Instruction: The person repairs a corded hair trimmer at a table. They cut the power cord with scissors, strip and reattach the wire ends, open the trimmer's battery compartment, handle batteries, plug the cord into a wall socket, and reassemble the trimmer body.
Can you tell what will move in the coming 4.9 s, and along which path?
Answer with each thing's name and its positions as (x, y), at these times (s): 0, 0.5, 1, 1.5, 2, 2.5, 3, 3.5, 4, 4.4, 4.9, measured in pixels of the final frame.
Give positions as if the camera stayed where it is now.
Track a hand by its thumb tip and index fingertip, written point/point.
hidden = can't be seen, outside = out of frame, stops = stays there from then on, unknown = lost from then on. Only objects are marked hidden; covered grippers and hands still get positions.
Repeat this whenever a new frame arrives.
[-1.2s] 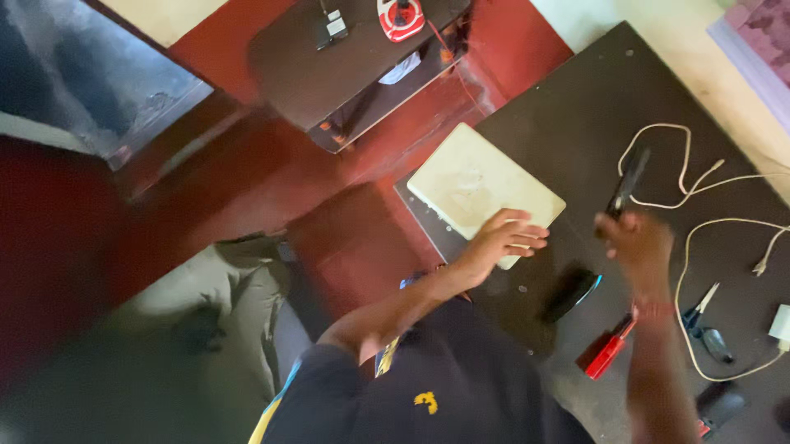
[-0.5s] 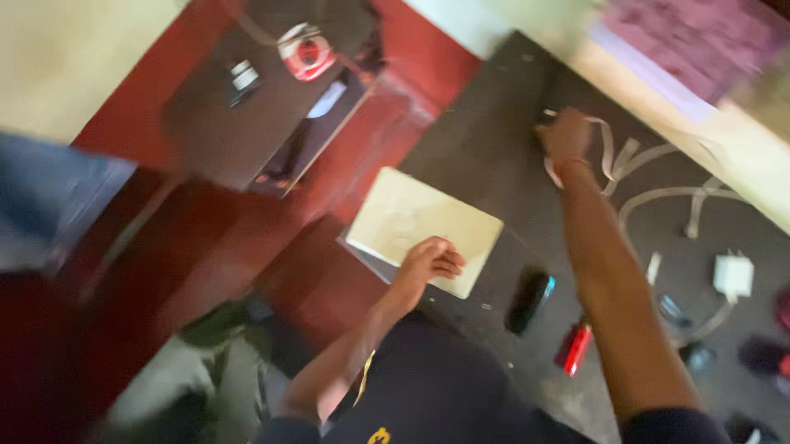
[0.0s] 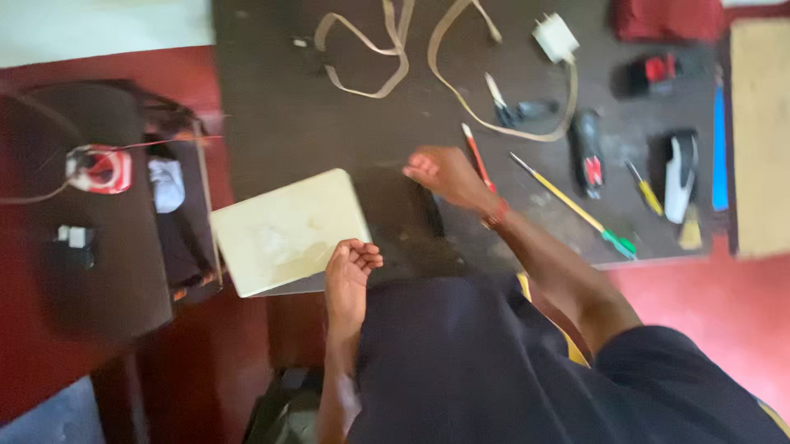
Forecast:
dark grey remote-shaped device with red batteries: (588, 152) (588, 152) (648, 137) (612, 171) (624, 173) (641, 170) (680, 170) (694, 171) (627, 198) (589, 213) (560, 216)
dark grey battery cover: (536, 111) (536, 111) (536, 111) (536, 111) (611, 87) (662, 179) (666, 194) (659, 199) (603, 216) (567, 232) hidden
left hand: (348, 248)/(365, 245) (507, 189)/(516, 197) (606, 175)/(608, 181) (574, 159)/(600, 151) (579, 165)/(612, 151) (593, 159)/(629, 152) (631, 157)/(662, 146) (643, 158)/(676, 145) (653, 210)/(617, 160) (604, 219)/(573, 178) (543, 203)/(533, 190)
right hand: (412, 171)/(422, 166) (576, 179)/(595, 170) (622, 165)/(626, 165) (625, 116)/(631, 108) (625, 96)/(629, 90) (683, 180)/(684, 170) (695, 211)/(712, 205) (679, 237)/(697, 212) (626, 243)/(641, 201) (596, 249)/(589, 209) (557, 230)/(568, 204)

